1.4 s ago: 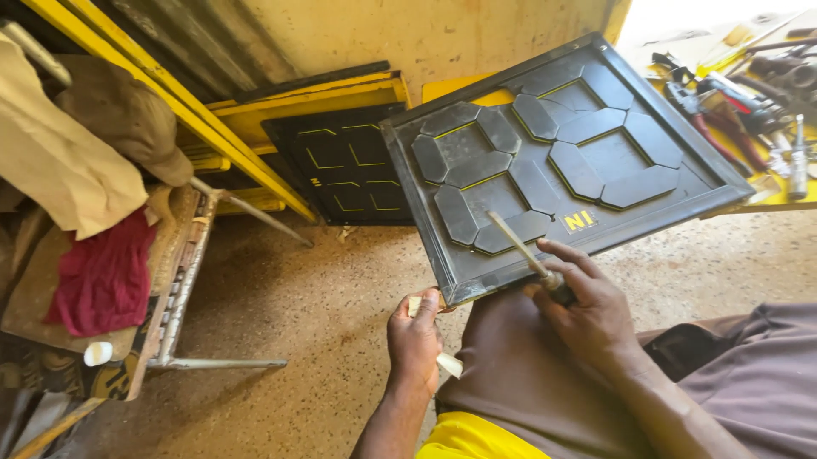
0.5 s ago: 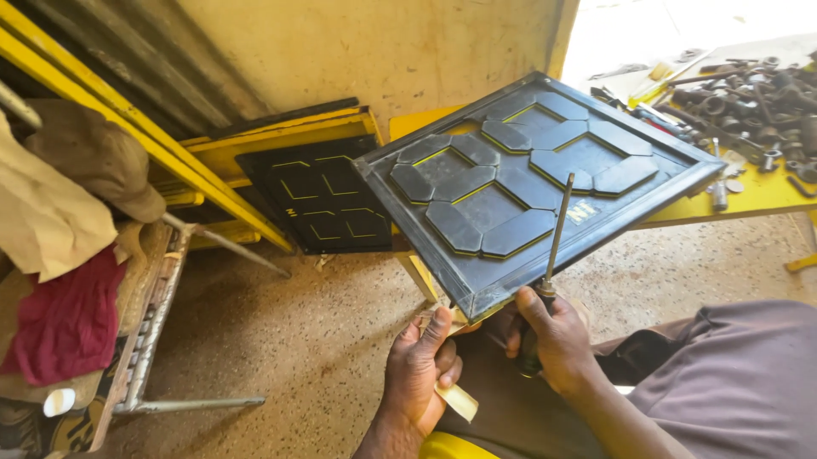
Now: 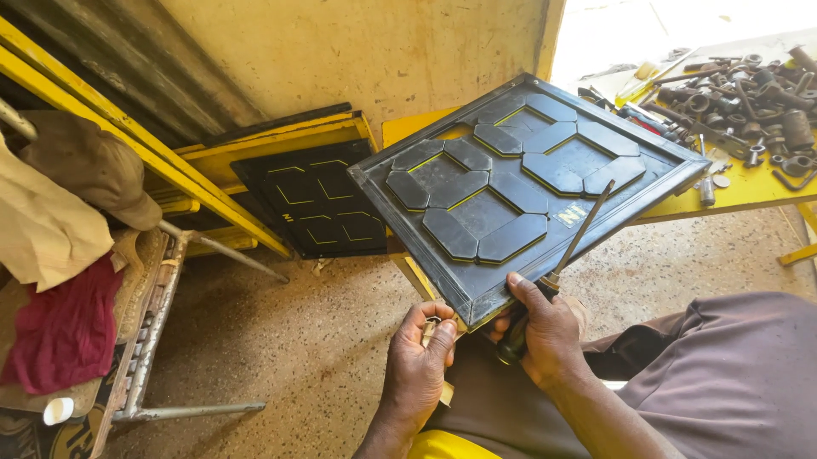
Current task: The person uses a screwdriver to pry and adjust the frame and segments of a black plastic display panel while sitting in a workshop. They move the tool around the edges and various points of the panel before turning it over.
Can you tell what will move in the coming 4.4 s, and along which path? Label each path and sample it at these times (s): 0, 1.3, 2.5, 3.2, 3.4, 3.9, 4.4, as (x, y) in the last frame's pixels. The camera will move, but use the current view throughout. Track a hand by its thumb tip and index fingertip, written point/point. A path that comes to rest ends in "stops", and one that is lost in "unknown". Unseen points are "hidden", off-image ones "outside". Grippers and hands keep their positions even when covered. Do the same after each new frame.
black-handled screwdriver: (554, 275) (532, 303) (606, 308) (601, 290) (554, 298) (493, 302) (525, 293)
strip of beige tape: (439, 370) (500, 359) (548, 338) (540, 305) (493, 326) (456, 338) (484, 320)
left hand: (451, 324)/(454, 320) (487, 326)/(496, 345) (479, 313)/(469, 336) (435, 314)/(436, 344) (428, 330)/(434, 343) (444, 316)/(447, 310) (478, 308)/(483, 293)
right hand: (511, 274)/(508, 306) (504, 330)/(504, 343) (560, 319)/(567, 319) (558, 312)/(558, 320) (513, 326)/(515, 339) (462, 345)/(468, 342) (486, 338)/(497, 327)

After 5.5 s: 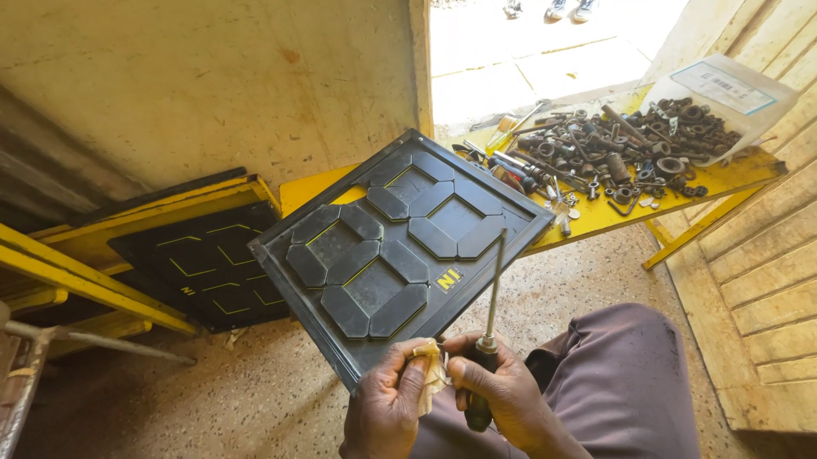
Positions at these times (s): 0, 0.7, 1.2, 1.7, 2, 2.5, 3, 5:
black-handled screwdriver: (489, 334) (487, 337) (512, 318) (492, 342) (479, 336) (604, 272) (629, 210) (453, 199)
strip of beige tape: (430, 374) (436, 375) (470, 394) (433, 372) (438, 362) (551, 272) hidden hidden
left hand: (422, 359)/(433, 345) (431, 378)/(427, 343) (442, 431)/(447, 392) (421, 367)/(423, 373) (423, 377)/(431, 363) (350, 341)/(350, 317) unknown
right hand: (452, 365)/(449, 350) (459, 364)/(445, 354) (489, 364)/(482, 351) (462, 369)/(442, 358) (444, 373)/(442, 362) (567, 277)/(560, 272) (592, 212)/(595, 217) (429, 204)/(433, 205)

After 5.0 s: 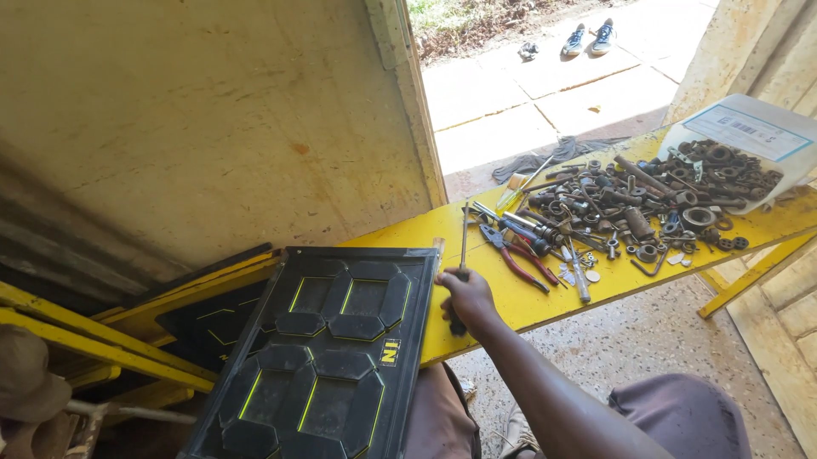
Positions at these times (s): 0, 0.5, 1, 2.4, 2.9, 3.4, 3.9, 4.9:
black plastic number display panel: hidden hidden (328, 353) (352, 336) (354, 334) (356, 325) (367, 319) (369, 323)
black-handled screwdriver: (462, 268) (452, 246) (542, 213) (467, 368) (466, 372) (468, 374) (481, 362) (489, 354)
right hand: (437, 275)/(444, 274) (427, 258)/(437, 249) (520, 202)/(541, 205) (458, 376)/(463, 390) (458, 380)/(463, 393) (456, 380)/(462, 395) (467, 365)/(477, 382) (474, 375)/(479, 372)

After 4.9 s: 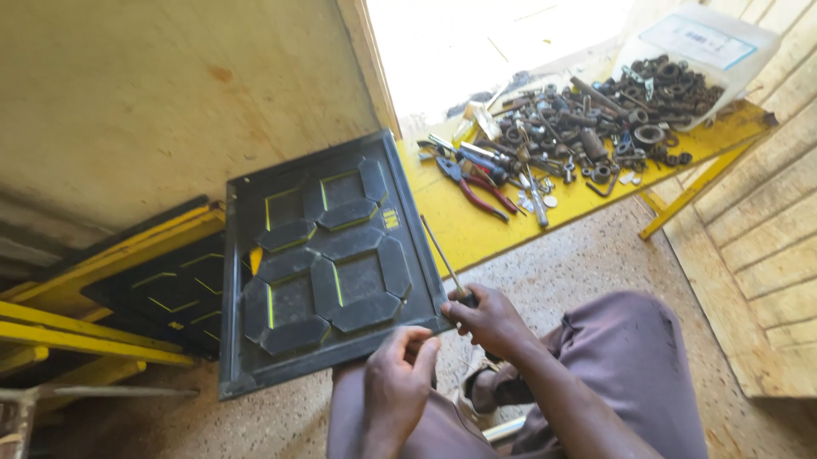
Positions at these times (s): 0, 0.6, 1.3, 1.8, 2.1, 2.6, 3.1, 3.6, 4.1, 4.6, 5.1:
black-handled screwdriver: (457, 283) (459, 272) (454, 279) (454, 241) (440, 205) (452, 209) stops
left hand: (435, 341)/(433, 339) (404, 350)/(387, 334) (391, 342)/(378, 327) (412, 335)/(396, 311) (413, 337)/(397, 315) (411, 339)/(396, 314) (528, 363)/(553, 305) (537, 358)/(549, 294) (537, 371)/(528, 305) (496, 362)/(495, 352) (431, 315)/(444, 323)
right hand: (442, 306)/(447, 304) (452, 298)/(452, 301) (442, 292)/(443, 297) (451, 265)/(461, 251) (439, 226)/(440, 214) (653, 212)/(562, 189) (645, 252)/(532, 220) (634, 254)/(530, 227) (559, 255)/(498, 238) (471, 278)/(465, 282) (452, 294)/(448, 299)

